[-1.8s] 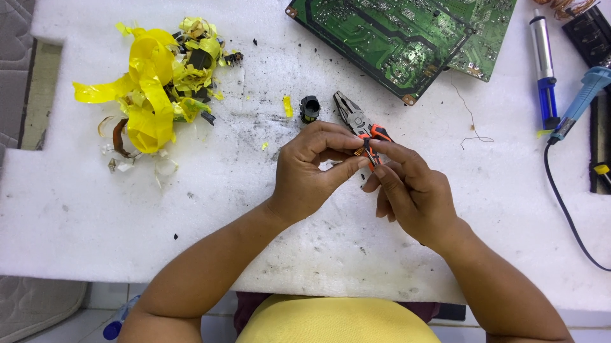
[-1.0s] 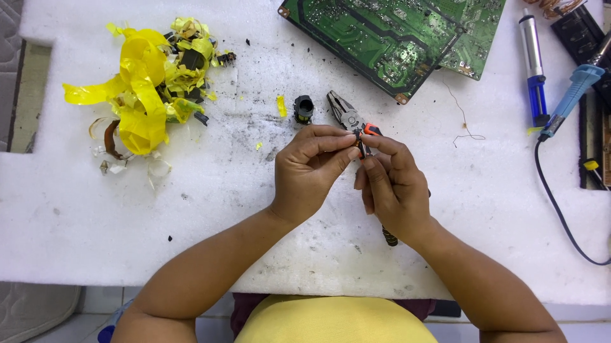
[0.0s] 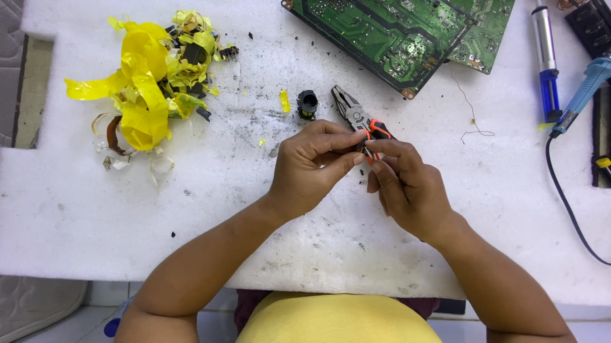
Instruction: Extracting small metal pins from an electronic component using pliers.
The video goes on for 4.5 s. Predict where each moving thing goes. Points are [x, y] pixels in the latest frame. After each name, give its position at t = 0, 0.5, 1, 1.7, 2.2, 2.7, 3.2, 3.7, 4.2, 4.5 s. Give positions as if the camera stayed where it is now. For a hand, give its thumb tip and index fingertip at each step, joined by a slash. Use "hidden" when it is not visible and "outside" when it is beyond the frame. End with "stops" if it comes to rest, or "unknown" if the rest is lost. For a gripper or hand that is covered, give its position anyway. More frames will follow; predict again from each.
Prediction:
screwdriver with black and yellow handle: [390, 189] [392, 194] [392, 199] [386, 201] [387, 201] [396, 199] stops
left hand: [360, 156]/[360, 133] [360, 151]/[357, 119] [358, 150]/[359, 125] [359, 147]/[362, 133] [359, 145]/[365, 129] [361, 148]/[363, 125] [360, 151]/[362, 126] [370, 155]/[377, 147] [360, 149]/[357, 122] [362, 150]/[361, 124]
right hand: [382, 166]/[372, 149] [380, 162]/[367, 138] [379, 168]/[366, 140] [377, 164]/[362, 141] [379, 156]/[363, 137] [382, 161]/[365, 141] [383, 164]/[366, 144] [382, 156]/[367, 138] stops

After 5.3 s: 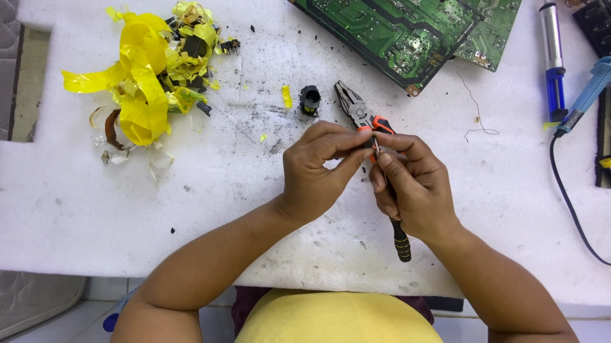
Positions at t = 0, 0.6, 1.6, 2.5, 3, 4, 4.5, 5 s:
screwdriver with black and yellow handle: [390, 202] [396, 196] [403, 196] [412, 194] [410, 198] [402, 201] [403, 199] [407, 205]
right hand: [386, 155]/[374, 136] [386, 160]/[374, 133] [388, 163]/[375, 138] [401, 154]/[383, 137] [392, 163]/[382, 140] stops

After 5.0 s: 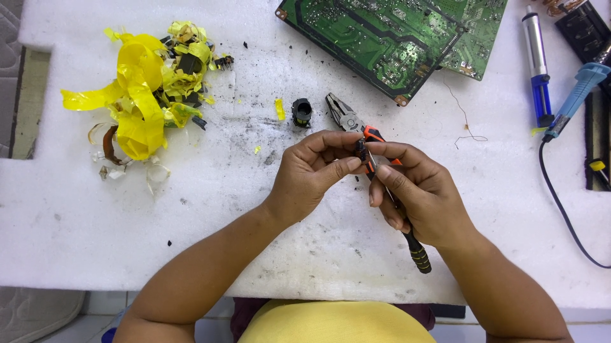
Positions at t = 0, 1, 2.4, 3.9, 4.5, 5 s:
screwdriver with black and yellow handle: [398, 212] [400, 201] [394, 204] [386, 202] [383, 208] [384, 210]
right hand: [383, 169]/[368, 147] [389, 160]/[376, 142] [382, 176]/[372, 153] [377, 172]/[363, 155] [373, 174]/[358, 150] [371, 174]/[355, 152]

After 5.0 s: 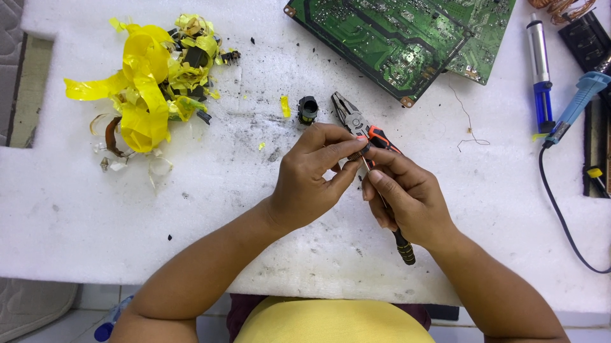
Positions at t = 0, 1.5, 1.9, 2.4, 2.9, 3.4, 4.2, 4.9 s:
left hand: [359, 156]/[366, 140] [358, 158]/[363, 136] [359, 159]/[364, 140] [359, 157]/[361, 137] [360, 159]/[362, 129] stops
right hand: [376, 174]/[360, 152] [380, 173]/[368, 147] [379, 173]/[367, 146] [378, 173]/[369, 142] [379, 172]/[368, 142] [378, 171]/[371, 139] [379, 172]/[372, 136] [376, 172]/[366, 140]

